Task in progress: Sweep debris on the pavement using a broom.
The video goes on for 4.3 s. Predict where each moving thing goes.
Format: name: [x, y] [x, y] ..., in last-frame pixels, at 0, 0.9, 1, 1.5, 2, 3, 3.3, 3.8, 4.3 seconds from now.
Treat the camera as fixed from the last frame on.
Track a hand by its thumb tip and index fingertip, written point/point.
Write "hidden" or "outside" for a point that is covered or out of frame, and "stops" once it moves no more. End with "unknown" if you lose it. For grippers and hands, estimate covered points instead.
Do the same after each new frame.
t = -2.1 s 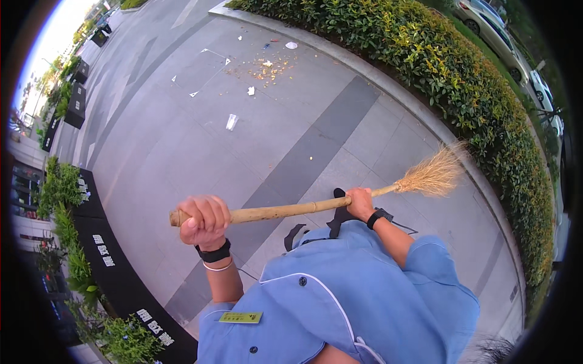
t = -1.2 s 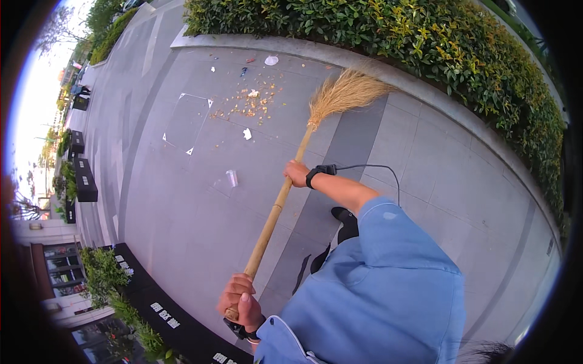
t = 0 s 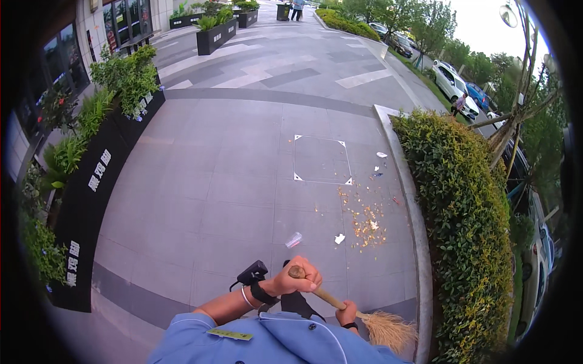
straw broom with bamboo handle: [339, 305] [309, 170] [295, 179] [275, 203] [279, 124] [228, 122] [212, 138] [221, 105] [231, 85]
clear plastic cup: [293, 240] [293, 240] [293, 240] [293, 240] [293, 240] [293, 240] [293, 240] [293, 240] [305, 55]
crumpled white tissue: [340, 238] [340, 238] [340, 238] [340, 238] [340, 238] [340, 238] [340, 238] [340, 238] [282, 60]
pile of orange crumbs: [366, 225] [366, 225] [366, 225] [366, 225] [334, 98] [292, 66] [292, 66] [292, 66] [288, 59]
left hand: [315, 287]/[298, 286] [249, 154]/[238, 157] [230, 141]/[222, 143] [246, 138]/[241, 138] [231, 81]/[225, 85] [215, 69]/[214, 71] [215, 84]/[215, 85] [187, 58]/[183, 61] [177, 57]/[174, 61]
right hand: [339, 307]/[340, 307] [318, 197]/[318, 196] [311, 207]/[311, 206] [286, 240]/[285, 240] [273, 150]/[273, 150] [229, 155]/[231, 155] [213, 179]/[214, 179] [217, 126]/[217, 127] [229, 105]/[229, 105]

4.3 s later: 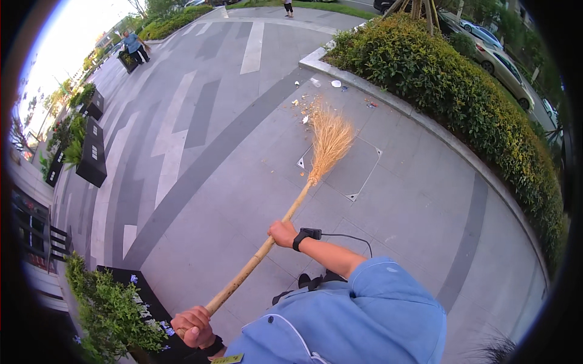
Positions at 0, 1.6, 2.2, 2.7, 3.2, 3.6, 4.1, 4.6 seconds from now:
straw broom with bamboo handle: [281, 227] [325, 262] [327, 262] [329, 260] [323, 262] [235, 284] [202, 297] [217, 305]
clear plastic cup: [315, 82] [300, 59] stops
crumpled white tissue: [305, 119] [292, 118] stops
left hand: [196, 328]/[196, 331] [248, 303]/[240, 304] [252, 306]/[241, 305] [250, 304]/[241, 303] [238, 306]/[230, 305] outside outside unknown
right hand: [276, 235]/[275, 236] [334, 259]/[332, 256] [333, 260]/[332, 255] [333, 258]/[330, 255] [329, 260]/[328, 258] [244, 290]/[239, 292] [222, 289]/[220, 289] [234, 316]/[229, 315]

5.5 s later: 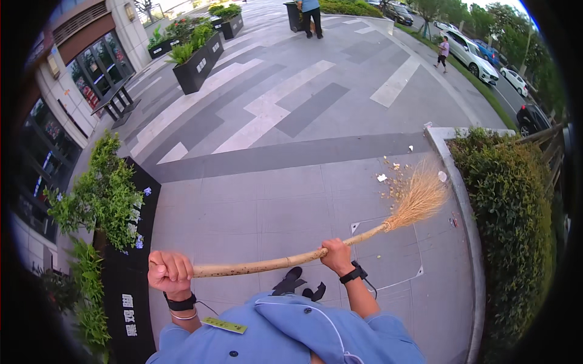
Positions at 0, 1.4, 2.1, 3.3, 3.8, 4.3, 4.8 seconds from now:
straw broom with bamboo handle: [328, 250] [454, 230] [411, 166] [405, 140] [365, 92] [350, 122] [344, 136]
round white lid: [443, 177] [443, 177] [468, 128] [407, 65] [380, 42] [386, 96] [386, 96]
small white paper scrap: [411, 147] [411, 147] [411, 147] [411, 147] [382, 83] [370, 86] [370, 86]
left hand: [162, 265]/[162, 271] [453, 188]/[443, 186] [405, 164]/[394, 171] [383, 111]/[375, 109] [336, 78]/[329, 78] [283, 72]/[279, 74] [298, 79]/[292, 79]
right hand: [320, 248]/[326, 250] [427, 238]/[428, 240] [381, 178]/[380, 177] [400, 164]/[402, 165] [359, 117]/[362, 116] [352, 157]/[353, 157] [338, 166]/[340, 167]

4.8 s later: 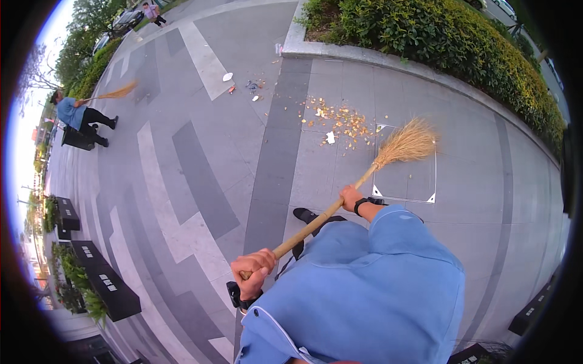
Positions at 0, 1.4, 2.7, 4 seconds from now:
straw broom with bamboo handle: [346, 197] [301, 230] [186, 231] [233, 122]
left hand: [265, 272]/[255, 278] [196, 242]/[194, 242] [100, 331]/[106, 335] [155, 180]/[156, 191]
right hand: [342, 201]/[342, 199] [328, 225]/[329, 223] [199, 236]/[200, 234] [247, 139]/[246, 138]

